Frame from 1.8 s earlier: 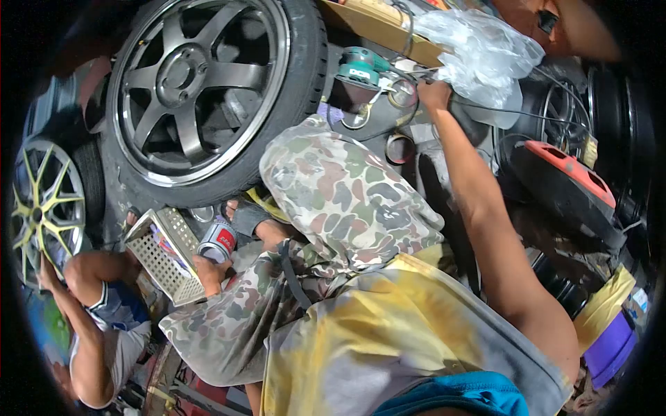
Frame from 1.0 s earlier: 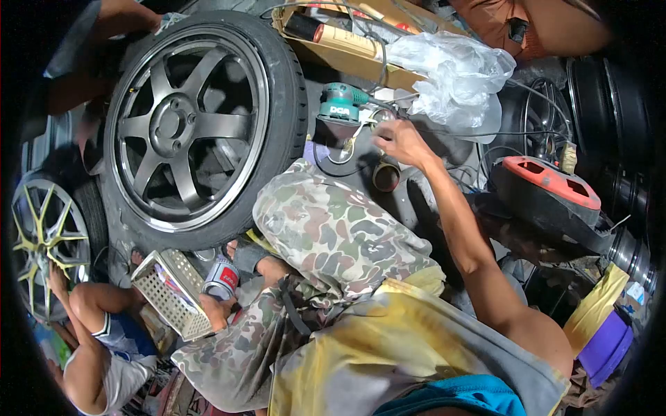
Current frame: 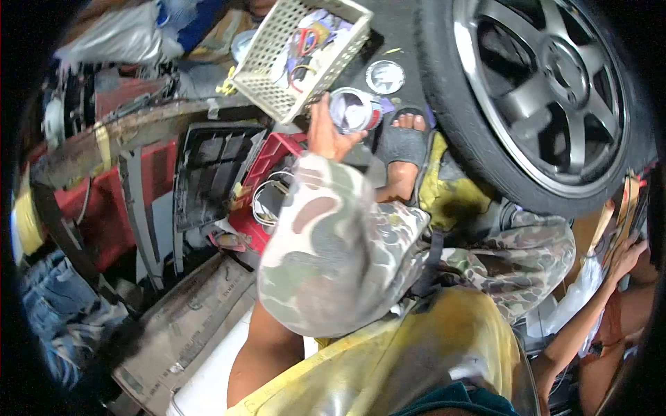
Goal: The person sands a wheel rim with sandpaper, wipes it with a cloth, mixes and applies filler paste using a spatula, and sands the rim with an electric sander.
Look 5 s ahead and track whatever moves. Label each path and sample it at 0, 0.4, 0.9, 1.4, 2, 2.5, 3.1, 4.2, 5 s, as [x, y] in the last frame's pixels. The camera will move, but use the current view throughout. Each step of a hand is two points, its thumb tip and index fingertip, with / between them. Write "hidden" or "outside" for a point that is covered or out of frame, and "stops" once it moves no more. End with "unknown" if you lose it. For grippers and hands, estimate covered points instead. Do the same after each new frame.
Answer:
small knife-like spatula: hidden [588, 124] [395, 153] [365, 148] [357, 153] [362, 155] [367, 155] [296, 163] [340, 147]
yellow-backed sandpaper piece: hidden hidden hidden hidden hidden hidden hidden [286, 182] [318, 166]
dark sandpaper scrap: hidden [301, 171] [301, 171] [287, 168] [279, 168] [279, 168] [279, 168] hidden hidden
left hand: [364, 132]/[325, 90] [337, 161]/[330, 149] [294, 183]/[274, 180] [290, 173]/[281, 168] [242, 207]/[245, 212] [273, 178]/[271, 180] [288, 185]/[284, 183] [297, 178]/[282, 192] [312, 151]/[307, 147]
right hand: [635, 229]/[640, 232] [576, 121]/[578, 104] [401, 151]/[395, 142] [369, 149]/[371, 140] [350, 161]/[360, 154] [355, 160]/[365, 152] [361, 161]/[371, 155] [285, 182]/[303, 165] [332, 154]/[338, 143]

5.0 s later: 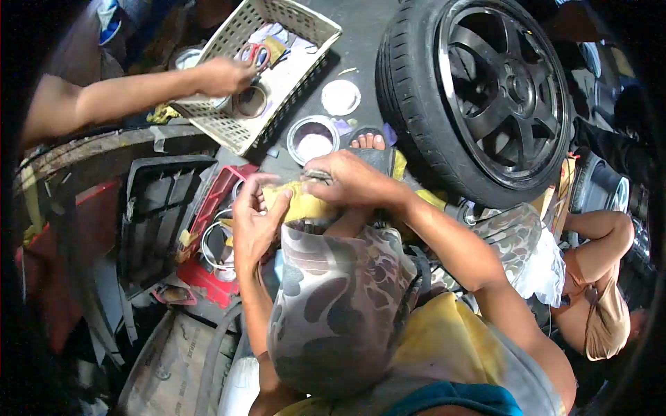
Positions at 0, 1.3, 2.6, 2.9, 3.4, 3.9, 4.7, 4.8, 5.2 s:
small knife-like spatula: [317, 178] [380, 151] [343, 132] [340, 142] [327, 161] [339, 171] [337, 180] [336, 170] [328, 157]
yellow-backed sandpaper piece: [295, 202] hidden [274, 162] [287, 153] [291, 155] [294, 158] [295, 156] [293, 152] [298, 152]
left hand: [285, 186]/[278, 182] [371, 164]/[372, 147] [266, 159]/[268, 155] [274, 147]/[286, 142] [278, 147]/[287, 143] [281, 150]/[292, 147] [282, 149]/[282, 142] [282, 150]/[280, 146] [290, 157]/[286, 149]
right hand: [311, 187]/[312, 174] [397, 168]/[386, 149] [346, 120]/[346, 128] [344, 138]/[340, 140] [345, 172]/[332, 155] [364, 176]/[351, 161] [357, 176]/[350, 172] [357, 171]/[347, 165] [355, 170]/[339, 151]

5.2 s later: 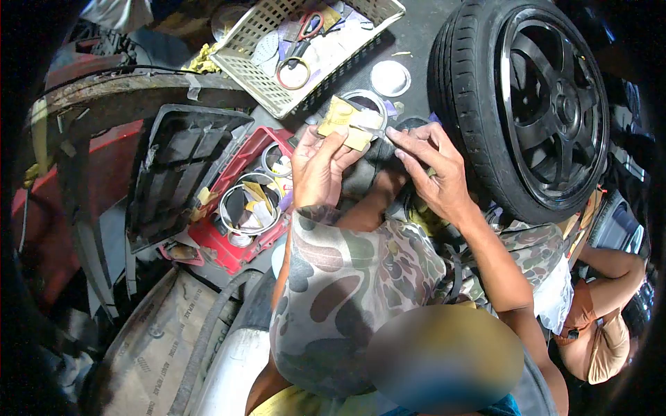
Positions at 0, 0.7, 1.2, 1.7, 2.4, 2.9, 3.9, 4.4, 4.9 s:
small knife-like spatula: [380, 134] [391, 143] [395, 144] [388, 140] [372, 110] [368, 119] [391, 125] [387, 150] [379, 145]
yellow-backed sandpaper piece: [348, 124] [342, 127] [357, 132] [354, 125] [295, 130] [290, 135] [332, 128] stops
left hand: [339, 126]/[335, 118] [334, 132]/[323, 126] [346, 135]/[341, 130] [340, 129]/[341, 119] [283, 137]/[281, 125] [281, 139]/[277, 133] [320, 124]/[326, 116] stops
right hand: [405, 153]/[393, 130] [411, 156]/[399, 137] [412, 148]/[401, 136] [405, 157]/[395, 137] [377, 116]/[381, 114] [371, 117]/[377, 115] [404, 130]/[393, 119] [403, 148]/[392, 143] [396, 159]/[389, 141]

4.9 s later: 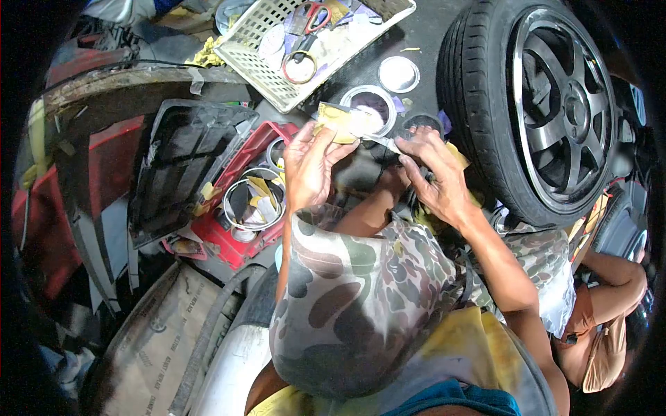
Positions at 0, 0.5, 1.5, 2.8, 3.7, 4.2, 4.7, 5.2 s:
small knife-like spatula: [387, 144] [397, 136] [389, 142] [451, 166] [620, 258] [569, 272] [566, 311] hidden
yellow-backed sandpaper piece: [339, 123] [351, 128] [356, 126] [407, 133] [584, 267] [590, 270] [536, 336] [585, 303]
left hand: [328, 123]/[335, 112] [342, 123]/[342, 113] [344, 125]/[349, 113] [399, 125]/[394, 114] [596, 265]/[589, 254] [597, 273]/[589, 259] [544, 335]/[542, 324] [594, 305]/[587, 292]
right hand: [405, 158]/[398, 140] [416, 148]/[406, 131] [406, 159]/[402, 138] [465, 179]/[461, 165] [607, 273]/[604, 264] [571, 284]/[565, 276] [563, 319]/[559, 305] [452, 308]/[460, 310]

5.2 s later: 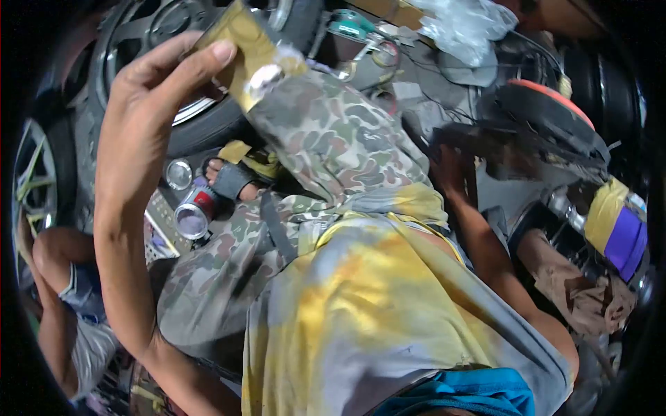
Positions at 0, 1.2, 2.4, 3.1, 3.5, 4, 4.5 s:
small knife-like spatula: hidden [366, 168] [354, 122] [374, 111] [433, 57] [311, 66] [160, 128]
yellow-backed sandpaper piece: [250, 57] [292, 204] [314, 179] [320, 184] [267, 170] [76, 220] [184, 171]
white card with red hardener: hidden [318, 128] [316, 126] [324, 127] [403, 64] hidden hidden
left hand: [225, 47]/[237, 55] [279, 202]/[285, 195] [305, 179]/[308, 169] [305, 184]/[310, 174] [245, 155]/[262, 141] [65, 231]/[66, 218] [173, 171]/[182, 162]
right hand: [428, 155]/[437, 145] [347, 156]/[339, 135] [367, 123]/[363, 110] [355, 121]/[358, 110] [423, 66]/[420, 66] [400, 22]/[401, 23] [170, 152]/[169, 148]

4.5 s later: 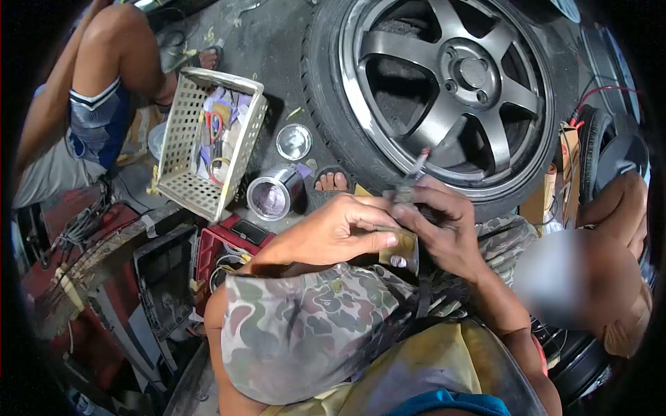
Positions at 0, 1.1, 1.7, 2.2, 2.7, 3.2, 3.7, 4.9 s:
round metal can lid: [293, 141] [293, 141] [293, 141] [289, 144] [274, 144] [264, 207] [251, 208] [247, 208]
small knife-like spatula: [412, 177] [294, 187] [306, 174] [282, 133] [261, 121] [259, 180] [271, 172] [293, 166]
yellow-backed sandpaper piece: [399, 251] [331, 219] [308, 239] [290, 222] hidden hidden hidden [245, 246]
left hand: [391, 238]/[398, 234] [309, 216]/[320, 208] [297, 240]/[296, 233] [283, 219]/[281, 211] [272, 222]/[271, 215] [281, 234]/[227, 194] [274, 223]/[224, 196] [207, 329]/[213, 332]
right hand: [398, 210]/[396, 200] [359, 129]/[345, 112] [309, 189]/[309, 192] [290, 155]/[286, 129] [270, 166]/[271, 128] [267, 228]/[249, 181] [270, 211]/[266, 180] [288, 184]/[300, 180]

